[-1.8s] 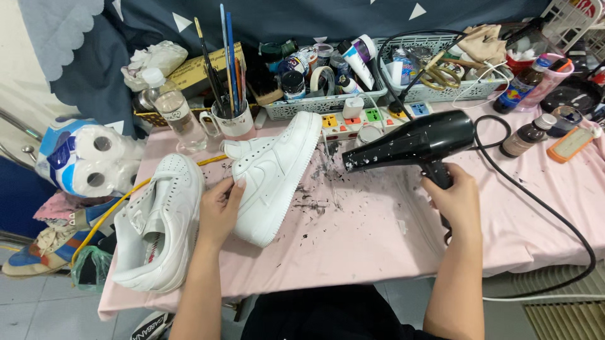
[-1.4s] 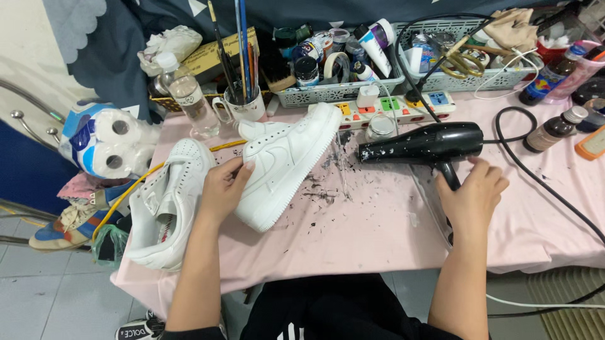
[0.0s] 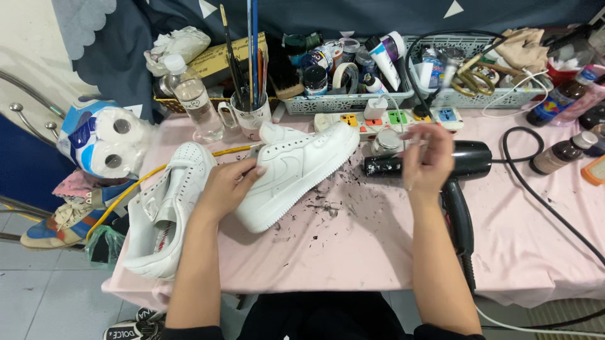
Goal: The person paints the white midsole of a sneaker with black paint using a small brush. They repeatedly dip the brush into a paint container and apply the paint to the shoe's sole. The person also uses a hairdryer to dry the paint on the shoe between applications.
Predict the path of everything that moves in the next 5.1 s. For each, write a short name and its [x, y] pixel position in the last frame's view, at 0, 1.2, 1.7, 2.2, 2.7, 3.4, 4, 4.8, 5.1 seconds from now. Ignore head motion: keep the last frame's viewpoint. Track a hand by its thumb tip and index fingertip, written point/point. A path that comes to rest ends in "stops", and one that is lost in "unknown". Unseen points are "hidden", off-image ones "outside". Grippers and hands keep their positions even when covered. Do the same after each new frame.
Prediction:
white sneaker: [291, 173] [302, 168] [303, 160] [298, 161] [295, 158] stops
thin clear-handled paintbrush: [425, 142] [459, 135] [428, 132] [423, 131] [428, 130] [458, 158] [407, 177] [407, 182] [375, 188]
left hand: [263, 170]/[261, 164] [268, 152]/[266, 153] [271, 150]/[268, 153] [269, 148]/[266, 151] [264, 141]/[261, 145] stops
right hand: [414, 137]/[420, 127] [440, 123]/[438, 129] [400, 134]/[404, 132] [402, 134]/[405, 131] [407, 128]/[412, 132] [439, 144]/[440, 152] [392, 169]/[395, 174] [390, 171]/[394, 177] [363, 184]/[366, 185]

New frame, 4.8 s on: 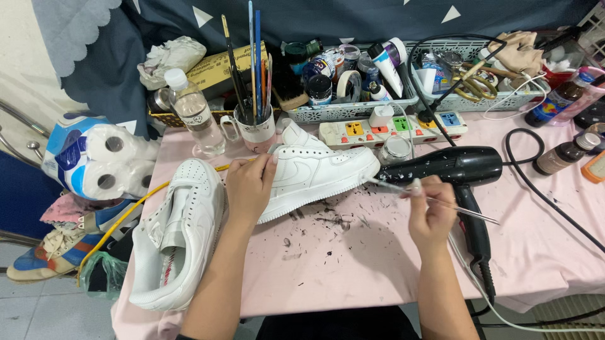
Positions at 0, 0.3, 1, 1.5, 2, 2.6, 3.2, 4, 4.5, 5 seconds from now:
thin clear-handled paintbrush: [433, 199] [399, 206] [444, 208] [381, 221] [396, 214] [398, 208] [430, 203] [378, 215] [400, 213] [427, 194]
right hand: [411, 187]/[415, 193] [382, 200]/[386, 202] [427, 190]/[435, 198] [367, 206]/[376, 216] [377, 199]/[381, 209] [380, 192]/[383, 200] [414, 185]/[415, 193] [363, 202]/[367, 207] [381, 196]/[383, 204] [414, 179]/[415, 189]

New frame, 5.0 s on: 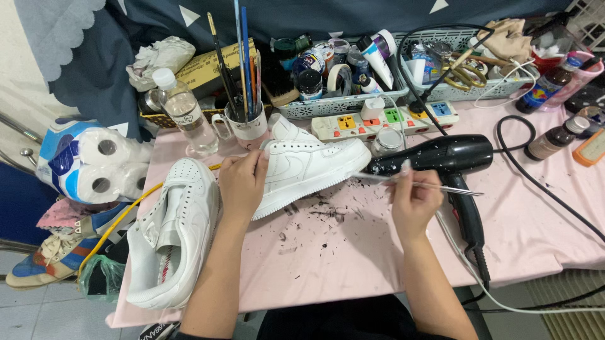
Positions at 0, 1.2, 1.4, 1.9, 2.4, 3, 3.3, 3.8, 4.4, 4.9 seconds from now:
thin clear-handled paintbrush: [417, 184] [417, 146] [428, 145] [415, 165] [429, 154] [429, 158] [437, 148] [430, 161] [436, 156] [372, 184]
right hand: [404, 170]/[405, 180] [399, 138]/[404, 151] [407, 137]/[412, 149] [398, 150]/[409, 163] [411, 140]/[417, 151] [407, 147]/[415, 158] [417, 137]/[419, 150] [408, 144]/[417, 157] [415, 142]/[418, 153] [363, 170]/[370, 177]

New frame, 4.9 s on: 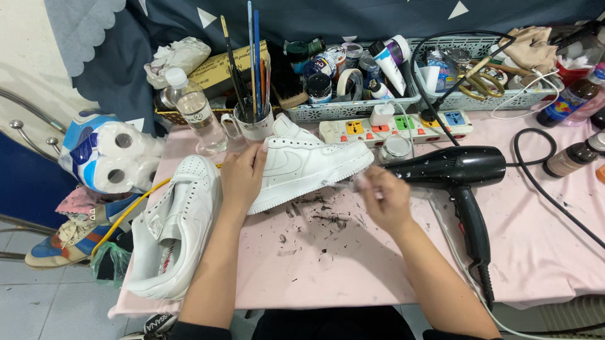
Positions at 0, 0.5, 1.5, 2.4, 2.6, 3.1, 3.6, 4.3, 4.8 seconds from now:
thin clear-handled paintbrush: [373, 189] [366, 214] [417, 160] [398, 187] [384, 193] [410, 174] [424, 165] [465, 153] [441, 142]
right hand: [365, 174]/[372, 182] [347, 190]/[358, 202] [405, 145]/[406, 159] [381, 169]/[394, 182] [360, 176]/[371, 185] [395, 158]/[396, 168] [408, 151]/[411, 164] [442, 138]/[443, 153] [418, 134]/[431, 139]

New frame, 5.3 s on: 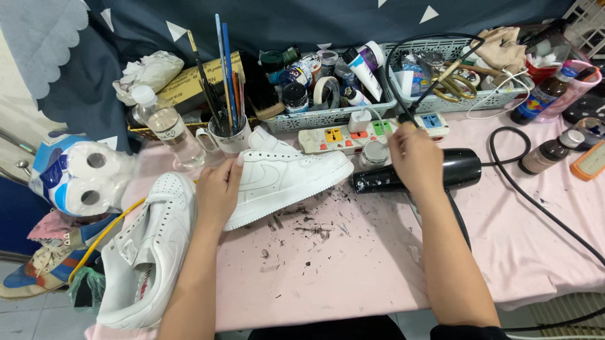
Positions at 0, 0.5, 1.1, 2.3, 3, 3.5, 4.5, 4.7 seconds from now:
thin clear-handled paintbrush: [408, 140] [391, 208] [392, 210] [405, 183] [399, 196] [413, 175] [412, 187] [412, 185]
right hand: [389, 134]/[399, 137] [372, 191]/[382, 199] [375, 189]/[386, 199] [392, 170]/[396, 181] [384, 178]/[393, 188] [402, 160]/[407, 169] [401, 169]/[403, 184] [401, 167]/[406, 186]

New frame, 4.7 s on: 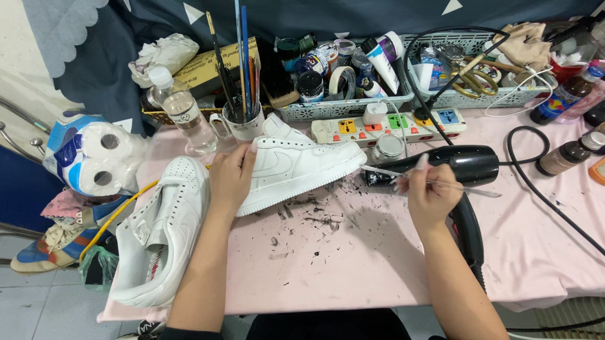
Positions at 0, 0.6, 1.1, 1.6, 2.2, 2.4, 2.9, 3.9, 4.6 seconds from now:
thin clear-handled paintbrush: [431, 181] [421, 171] [403, 184] [412, 197] [424, 175] [410, 197] [419, 183] [389, 202] [368, 205]
right hand: [420, 162]/[424, 181] [406, 158]/[414, 166] [387, 170]/[392, 183] [396, 175]/[405, 188] [413, 158]/[420, 170] [394, 179]/[404, 190] [408, 167]/[416, 177] [374, 187]/[381, 196] [360, 194]/[370, 200]

